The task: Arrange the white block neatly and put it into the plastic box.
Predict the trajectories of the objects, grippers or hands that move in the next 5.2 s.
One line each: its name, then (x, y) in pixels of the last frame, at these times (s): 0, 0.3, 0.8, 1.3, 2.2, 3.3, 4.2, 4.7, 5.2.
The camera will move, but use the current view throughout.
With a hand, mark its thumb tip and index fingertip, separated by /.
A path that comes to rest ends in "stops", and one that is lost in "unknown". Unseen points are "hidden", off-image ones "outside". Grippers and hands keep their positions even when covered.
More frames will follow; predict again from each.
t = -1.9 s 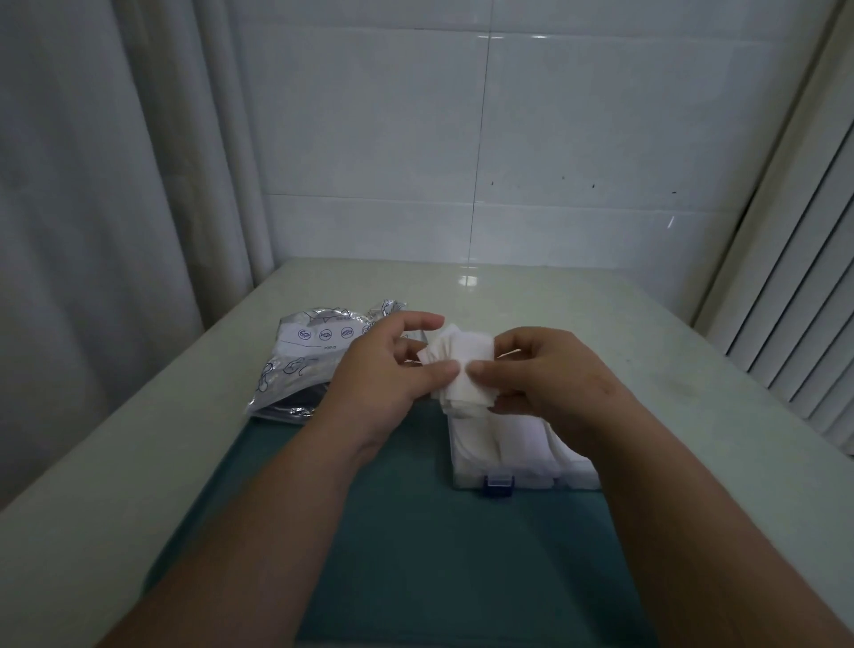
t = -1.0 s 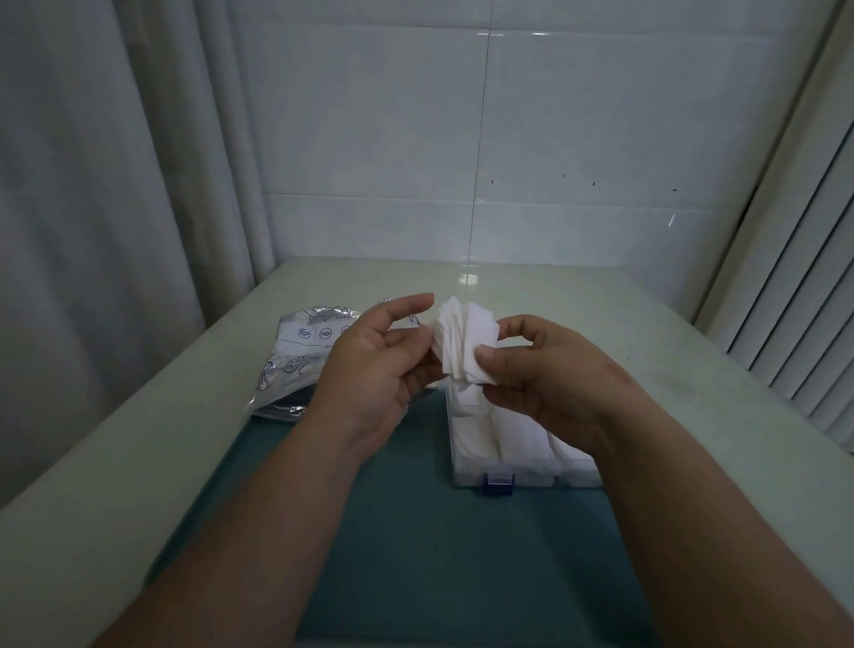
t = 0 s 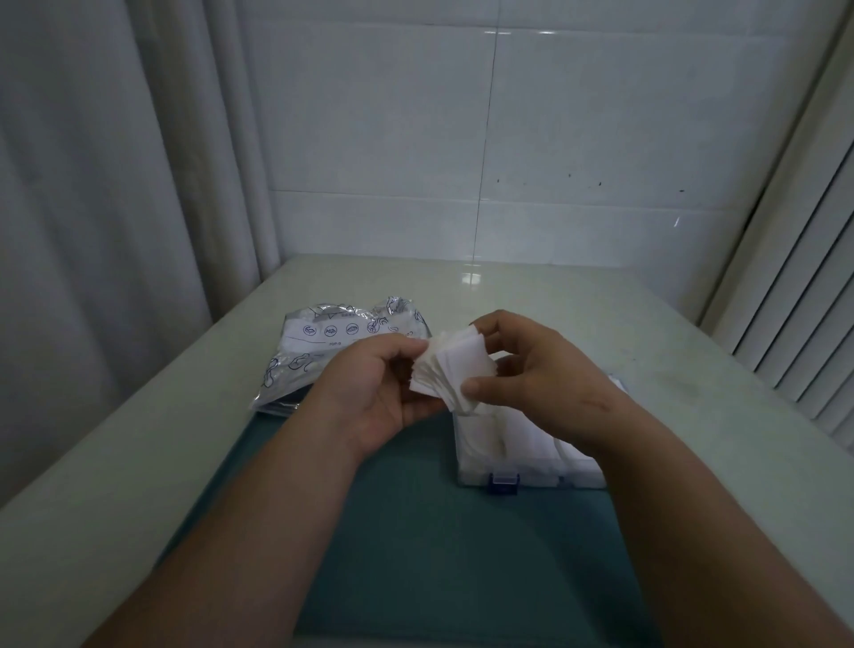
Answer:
stack of white cotton pads: (451, 367) (472, 352) (484, 351) (483, 333) (484, 362) (474, 389) (474, 395) stops
left hand: (427, 350)/(445, 347) (452, 349)/(461, 330) (447, 336)/(450, 347) (436, 342)/(439, 330) (455, 358)/(467, 328) (447, 361)/(468, 362) (457, 354)/(466, 352) (469, 385)/(472, 366) (461, 406)/(469, 367)
right hand: (456, 382)/(457, 341) (474, 368)/(472, 342) (473, 380)/(472, 350) (497, 339)/(489, 323) (489, 381)/(506, 348) (467, 410)/(481, 371) (476, 404)/(483, 366) (481, 398)/(484, 378) (482, 401)/(487, 380)

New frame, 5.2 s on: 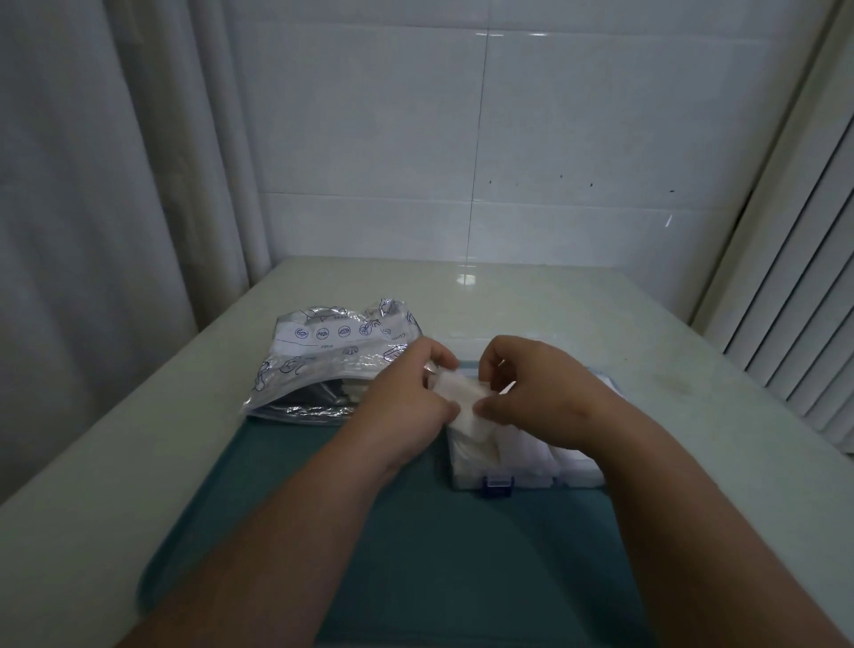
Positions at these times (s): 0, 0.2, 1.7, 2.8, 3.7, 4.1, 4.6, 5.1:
stack of white cotton pads: (464, 404) (470, 381) (642, 445) (631, 441) (626, 435) stops
silver foil bag: (331, 362) (331, 362) (331, 362) (331, 362) (331, 362) (338, 358) (349, 318) (341, 315)
left hand: (452, 408)/(460, 369) (468, 383)/(456, 345) (615, 418)/(600, 395) (607, 430)/(596, 407) (379, 360)/(385, 362) (278, 376)/(275, 359) (286, 350)/(294, 332) (277, 337)/(282, 321)
right hand: (473, 403)/(479, 382) (470, 374)/(487, 360) (642, 432)/(616, 419) (625, 415)/(608, 414) (465, 377)/(451, 375) (417, 369)/(406, 360) (432, 363)/(437, 351) (435, 353)/(437, 351)

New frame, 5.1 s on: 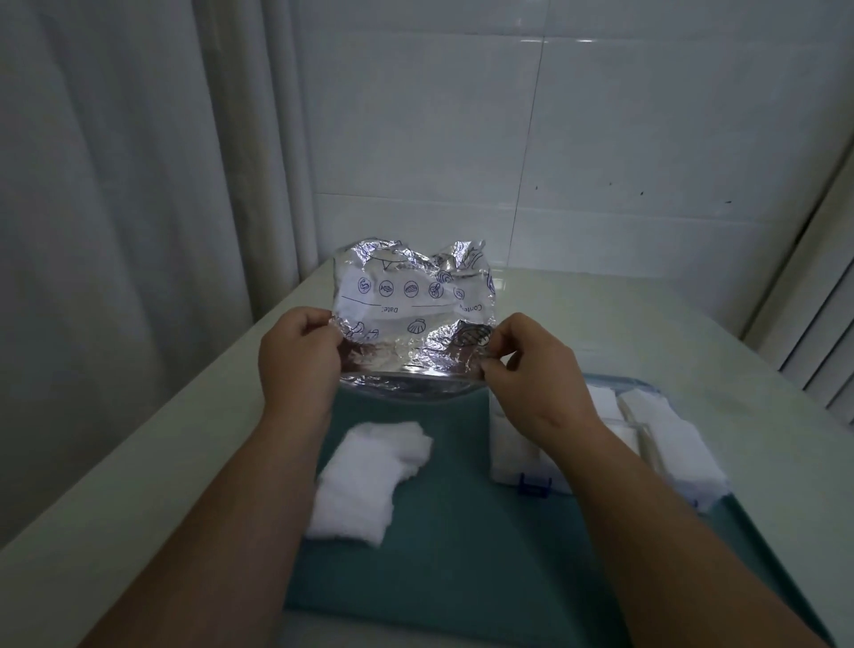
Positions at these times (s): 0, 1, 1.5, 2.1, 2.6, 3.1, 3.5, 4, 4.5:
silver foil bag: (412, 315) (394, 350) stops
stack of white cotton pads: (354, 497) (354, 497) (349, 523) (343, 478) (330, 459) (386, 377) (459, 355) (462, 354) (467, 347)
stack of white cotton pads: (398, 444) (381, 454) (402, 463) (437, 412) (398, 461) (474, 386) (543, 349) stops
left hand: (336, 332)/(342, 318) (349, 446)/(341, 438) (351, 536)/(360, 482) (340, 479)/(356, 453) (321, 450)/(348, 422) (395, 378)/(392, 323) (463, 354)/(458, 346) (467, 346)/(467, 343) (481, 346)/(487, 344)
right hand: (487, 357)/(491, 355) (380, 428)/(381, 411) (400, 479)/(411, 451) (431, 414)/(437, 391) (398, 463)/(394, 439) (470, 395)/(484, 389) (527, 359)/(525, 346) (525, 351)/(514, 337) (522, 352)/(510, 333)

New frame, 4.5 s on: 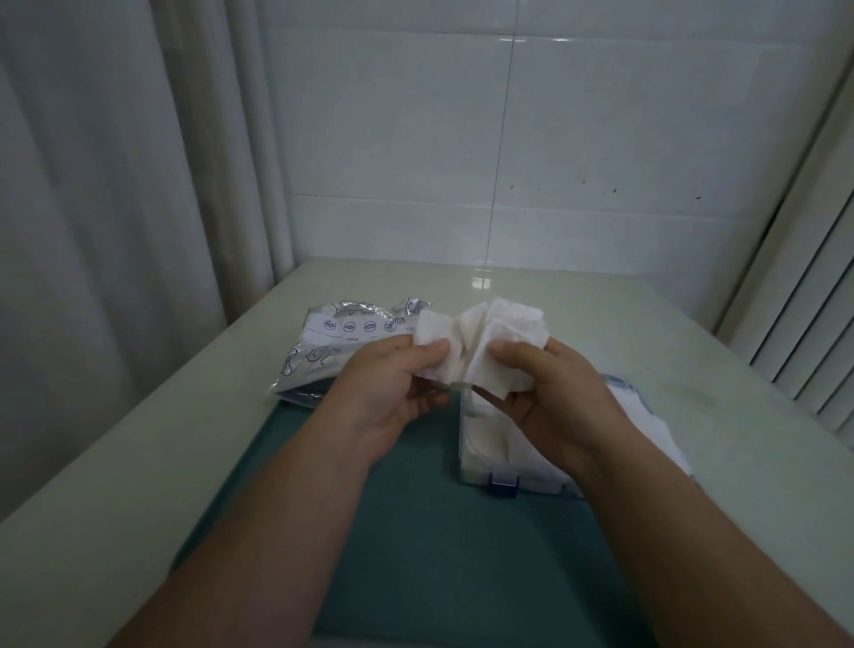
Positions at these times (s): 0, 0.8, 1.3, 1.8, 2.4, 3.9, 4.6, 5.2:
stack of white cotton pads: (438, 347) (437, 354) (440, 343) (451, 347) (449, 357) (455, 357) (469, 350) (497, 360)
stack of white cotton pads: (504, 345) (499, 348) (499, 345) (502, 350) (484, 357) (512, 359) (569, 339) (539, 366)
left hand: (449, 346)/(456, 344) (430, 354)/(442, 346) (445, 358)/(443, 348) (444, 348)/(452, 345) (455, 352)/(461, 344) (459, 374)/(462, 351) (450, 354)/(447, 317) (479, 359)/(489, 349)
right hand: (490, 351)/(478, 332) (484, 355)/(473, 340) (483, 355)/(473, 342) (488, 357)/(477, 344) (483, 354)/(480, 337) (513, 349)/(494, 339) (569, 331)/(571, 330) (538, 353)/(529, 349)

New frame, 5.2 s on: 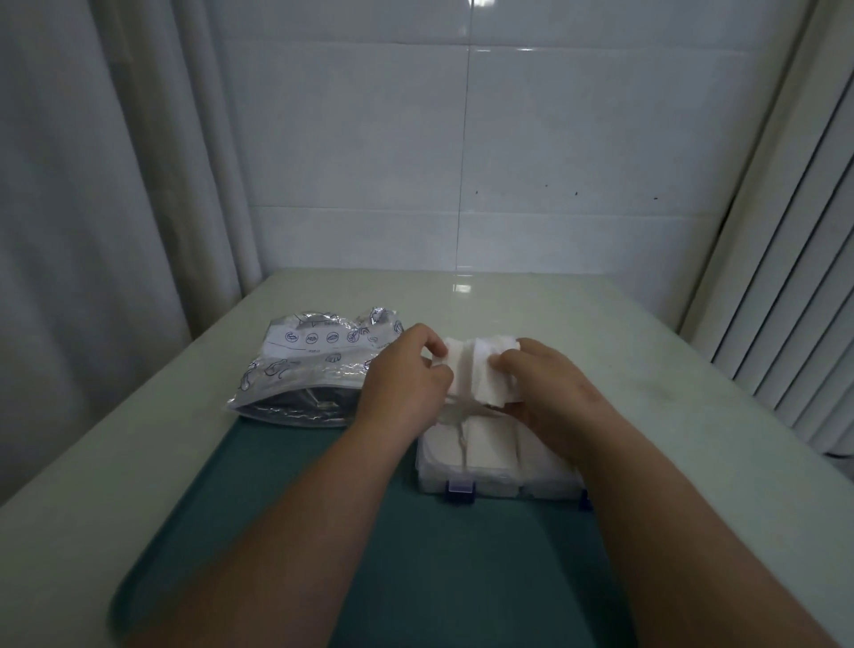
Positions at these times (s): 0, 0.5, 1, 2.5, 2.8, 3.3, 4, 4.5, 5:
stack of white cotton pads: (454, 366) (446, 386) (453, 394) (443, 408) (446, 406) (452, 400) hidden hidden (447, 410)
stack of white cotton pads: (495, 370) (480, 376) (497, 358) (471, 383) (463, 393) (504, 351) (539, 355) (539, 355) (518, 357)
left hand: (436, 366)/(446, 355) (443, 371)/(435, 372) (439, 378)/(439, 374) (432, 402)/(445, 386) (430, 407)/(443, 403) (428, 380)/(440, 372) (442, 396)/(472, 390) (527, 352)/(504, 336) (477, 349)/(475, 319)
right hand: (493, 358)/(486, 354) (483, 353)/(479, 353) (496, 340)/(496, 338) (472, 364)/(473, 367) (464, 370)/(468, 376) (506, 337)/(504, 335) (538, 345)/(548, 334) (540, 345)/(564, 352) (532, 349)/(535, 338)

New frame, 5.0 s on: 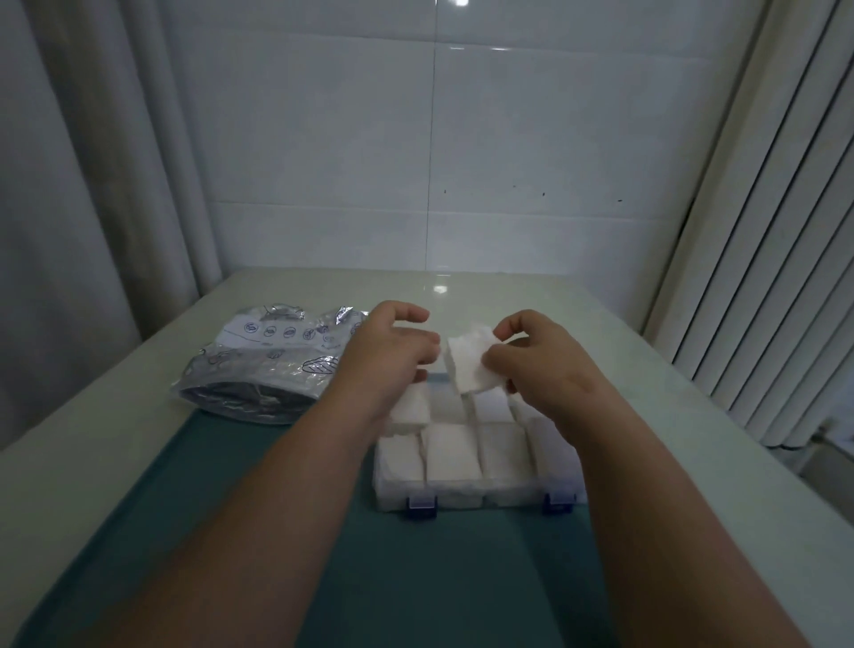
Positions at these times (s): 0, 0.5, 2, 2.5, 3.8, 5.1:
stack of white cotton pads: (474, 359) (385, 409) (395, 383) (407, 372) (398, 401) (464, 346)
left hand: (432, 352)/(430, 320) (353, 342)/(369, 361) (384, 383)/(386, 353) (372, 363)/(385, 343) (334, 324)/(372, 349) (463, 343)/(441, 312)
right hand: (488, 351)/(491, 339) (385, 410)/(399, 383) (403, 389)/(423, 374) (429, 360)/(441, 361) (400, 402)/(406, 381) (480, 341)/(497, 343)

